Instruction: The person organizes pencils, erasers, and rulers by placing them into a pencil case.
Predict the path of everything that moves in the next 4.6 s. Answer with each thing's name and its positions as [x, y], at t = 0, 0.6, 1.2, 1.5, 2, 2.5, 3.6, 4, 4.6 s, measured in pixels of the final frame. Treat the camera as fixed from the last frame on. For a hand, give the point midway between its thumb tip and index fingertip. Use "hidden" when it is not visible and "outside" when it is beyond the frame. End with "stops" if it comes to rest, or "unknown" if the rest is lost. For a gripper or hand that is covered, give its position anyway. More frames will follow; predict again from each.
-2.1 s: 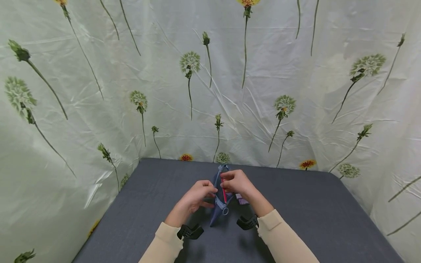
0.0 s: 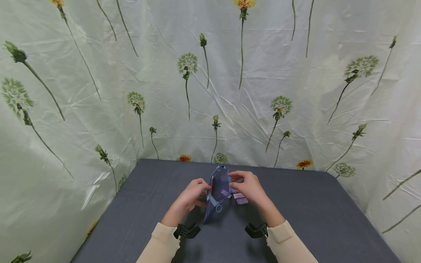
right hand: [227, 181] [237, 187] [241, 198] [242, 202] stops

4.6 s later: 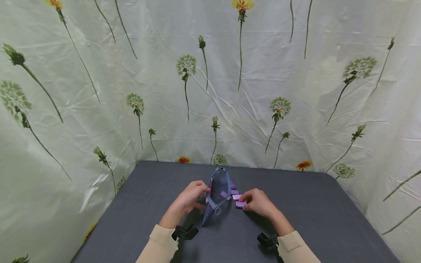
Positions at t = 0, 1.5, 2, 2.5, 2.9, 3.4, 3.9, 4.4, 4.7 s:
purple eraser: [241, 205] [240, 190] [234, 187] [225, 187] [218, 190] [217, 191] [212, 198] stops
right hand: [241, 207] [239, 192] [232, 189] [223, 189] [217, 192] [216, 194] [219, 186] [230, 184] [235, 186]

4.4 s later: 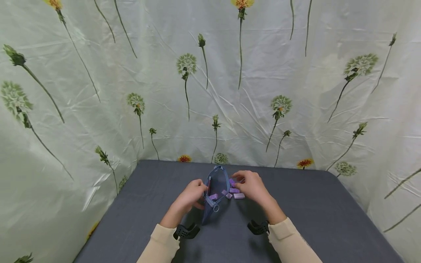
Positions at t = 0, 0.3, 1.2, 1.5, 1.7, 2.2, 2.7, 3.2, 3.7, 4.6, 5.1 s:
purple eraser: [239, 196] [239, 196] [239, 195] [239, 196] [239, 196] [239, 197] [238, 198] [239, 197] [241, 194] [241, 188] [238, 185]
right hand: [231, 182] [236, 185] [239, 195] [238, 197] [239, 198] [239, 200] [239, 200] [240, 200] [241, 197] [241, 190] [237, 188]

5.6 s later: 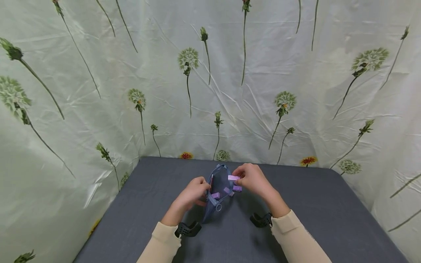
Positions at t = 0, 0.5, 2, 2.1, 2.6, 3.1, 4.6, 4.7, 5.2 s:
purple eraser: [234, 178] [227, 180] [215, 189] stops
right hand: [234, 180] [227, 181] [227, 172] [229, 172] [235, 176] [237, 184] [236, 192] stops

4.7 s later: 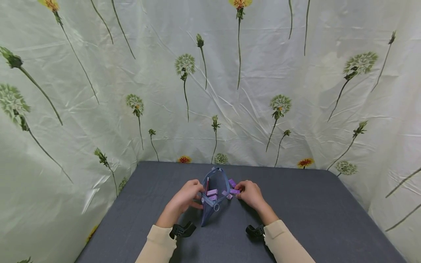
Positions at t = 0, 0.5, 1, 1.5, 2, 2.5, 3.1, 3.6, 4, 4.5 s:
purple eraser: [235, 191] [235, 192] [235, 192] [236, 191] [239, 187] [231, 189] [223, 194] [219, 198] [217, 200] hidden
right hand: [234, 194] [234, 194] [234, 195] [236, 193] [238, 190] [231, 191] [224, 196] [220, 200] [217, 196] [233, 182]

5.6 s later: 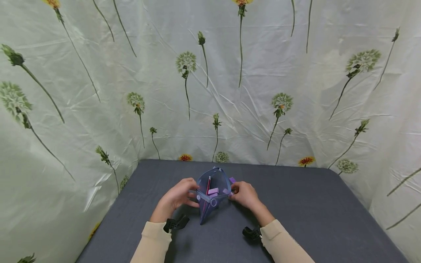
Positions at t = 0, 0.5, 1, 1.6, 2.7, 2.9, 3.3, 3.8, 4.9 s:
purple eraser: [228, 192] [228, 193] [229, 193] [230, 194] [236, 187] [236, 184] [233, 180] [224, 182] [212, 191]
right hand: [228, 195] [229, 196] [229, 196] [230, 197] [237, 190] [237, 187] [234, 184] [224, 185] [225, 175]

